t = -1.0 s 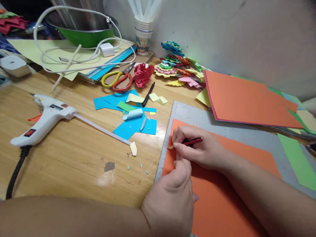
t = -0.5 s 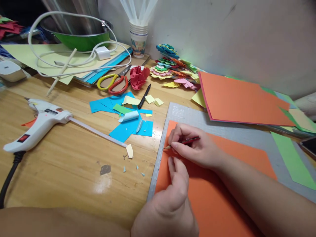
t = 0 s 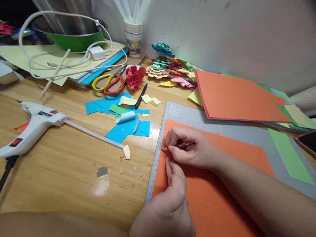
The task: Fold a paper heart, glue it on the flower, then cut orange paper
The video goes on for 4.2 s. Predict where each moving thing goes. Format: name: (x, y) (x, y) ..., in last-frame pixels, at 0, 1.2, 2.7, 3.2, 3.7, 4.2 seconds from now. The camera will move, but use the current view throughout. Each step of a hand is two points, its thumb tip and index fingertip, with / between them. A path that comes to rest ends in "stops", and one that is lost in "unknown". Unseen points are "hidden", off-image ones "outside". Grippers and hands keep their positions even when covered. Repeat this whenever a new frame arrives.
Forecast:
red and black pencil: (181, 145) (183, 147) (184, 147) (182, 148) (181, 149) (195, 121)
left hand: (183, 198)/(170, 184) (184, 199)/(171, 185) (186, 203)/(172, 188) (186, 202)/(174, 190) stops
right hand: (171, 149)/(177, 152) (173, 151)/(181, 154) (173, 149)/(181, 153) (174, 152)/(181, 156) (171, 152)/(178, 157) (188, 116)/(192, 119)

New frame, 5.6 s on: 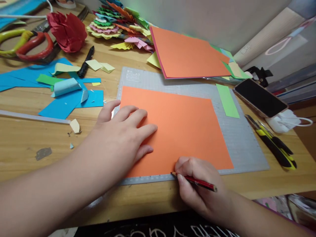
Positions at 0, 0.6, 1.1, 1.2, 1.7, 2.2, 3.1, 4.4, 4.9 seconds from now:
orange paper sheet: (170, 130) (170, 130) (170, 130) (170, 130) (170, 130) (170, 130) (170, 130) (191, 124) (210, 24)
red and black pencil: (194, 181) (194, 181) (194, 182) (197, 180) (197, 180) outside (288, 136) (303, 148) outside
left hand: (150, 140)/(151, 132) (150, 142)/(151, 132) (149, 142)/(151, 133) (149, 142)/(151, 132) (150, 144)/(151, 132) (149, 144)/(153, 130) (158, 153)/(156, 128) (131, 133)/(112, 96) unknown
right hand: (180, 177)/(185, 185) (181, 178)/(185, 187) (180, 178)/(184, 187) (181, 177)/(185, 186) (183, 178)/(186, 186) (303, 143)/(294, 133) (276, 130)/(267, 124) (265, 144)/(280, 140) (304, 127)/(308, 128)

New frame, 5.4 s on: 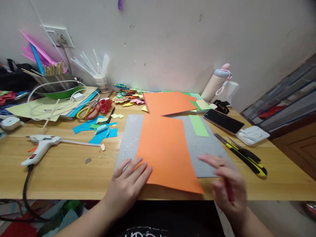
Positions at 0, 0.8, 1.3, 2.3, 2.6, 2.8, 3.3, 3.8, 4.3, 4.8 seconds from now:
orange paper sheet: (165, 150) (165, 135) (162, 134) stops
red and black pencil: (196, 148) (157, 158) (149, 147) (150, 154) (147, 157) (149, 157) (150, 158) (149, 166) stops
left hand: (141, 175)/(153, 169) (145, 134)/(142, 138) (138, 135)/(139, 134) (137, 146)/(139, 146) (137, 148)/(138, 147) (137, 148)/(138, 147) (138, 144)/(140, 137) stops

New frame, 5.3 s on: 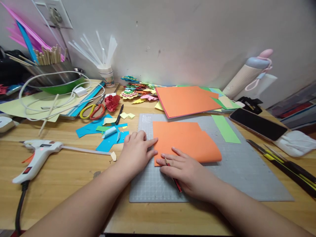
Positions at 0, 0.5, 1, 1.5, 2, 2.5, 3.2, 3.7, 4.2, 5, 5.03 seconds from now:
red and black pencil: (176, 182) (176, 182) (175, 182) (176, 181) (176, 181) (176, 181) (174, 190) (163, 193) (165, 195) (204, 189) (207, 188)
right hand: (177, 173)/(161, 174) (176, 174)/(161, 175) (176, 174)/(161, 175) (177, 174)/(162, 174) (176, 173)/(162, 175) (177, 173)/(162, 175) (169, 184)/(164, 183) (166, 201)/(162, 197) (162, 186)/(158, 178) (209, 181)/(199, 166) (212, 181)/(202, 166)

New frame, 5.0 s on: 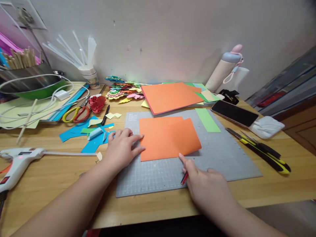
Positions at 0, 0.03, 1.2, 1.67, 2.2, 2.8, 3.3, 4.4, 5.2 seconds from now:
orange paper sheet: (168, 138) (168, 138) (167, 136) (164, 134) (158, 144) (168, 152) (165, 152) (166, 150) (167, 153)
red and black pencil: (185, 177) (188, 176) (186, 121) (188, 130) (190, 127) (190, 133) (186, 132) stops
left hand: (143, 146)/(142, 137) (143, 146)/(142, 137) (157, 160)/(160, 144) (155, 151)/(166, 145) (145, 161)/(160, 160) (153, 150)/(157, 140) (175, 151)/(165, 134) (175, 150)/(164, 129) (172, 148)/(171, 135)
right hand: (189, 169)/(182, 156) (192, 168)/(184, 157) (190, 124)/(185, 123) (191, 130)/(185, 130) (185, 130)/(186, 129) (185, 140)/(190, 138) (181, 133)/(184, 133) (182, 136)/(185, 135) (182, 136)/(184, 135)

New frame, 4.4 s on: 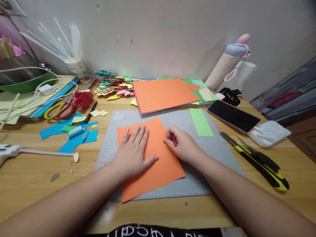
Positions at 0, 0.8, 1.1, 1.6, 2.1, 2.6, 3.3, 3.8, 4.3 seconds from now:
red and black pencil: (173, 138) (171, 138) (171, 139) (171, 139) (171, 139) (171, 139) (173, 138) (181, 210) (179, 210)
left hand: (157, 156)/(149, 132) (154, 153)/(155, 139) (154, 156)/(155, 148) (159, 155)/(154, 150) (159, 154)/(154, 150) (159, 154)/(154, 150) (158, 153)/(158, 142) (158, 153)/(153, 141) (160, 173)/(162, 149)
right hand: (167, 140)/(170, 140) (167, 141)/(169, 140) (167, 141)/(168, 140) (167, 141)/(168, 140) (167, 140)/(168, 140) (167, 141)/(168, 140) (171, 138)/(172, 139) (168, 200)/(160, 185) (169, 199)/(159, 185)

